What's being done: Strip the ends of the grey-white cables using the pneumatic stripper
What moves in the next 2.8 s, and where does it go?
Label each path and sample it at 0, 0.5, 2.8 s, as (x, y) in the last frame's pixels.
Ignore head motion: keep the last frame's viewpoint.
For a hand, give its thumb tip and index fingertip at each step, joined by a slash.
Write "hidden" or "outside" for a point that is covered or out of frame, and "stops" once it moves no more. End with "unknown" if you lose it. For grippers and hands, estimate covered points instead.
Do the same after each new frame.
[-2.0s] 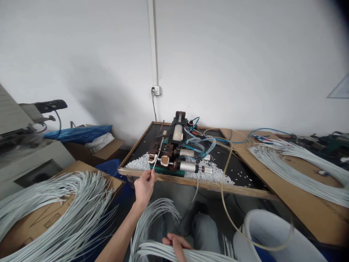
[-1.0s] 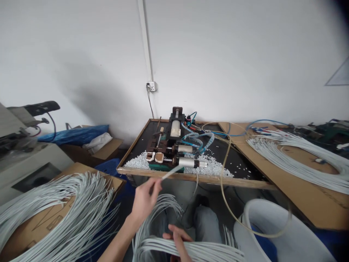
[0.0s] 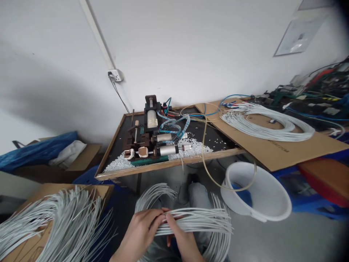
single grey-white cable: hidden (144, 177) (148, 170)
left hand: (163, 217)/(168, 216) (138, 199)/(142, 202) (141, 181)/(146, 175)

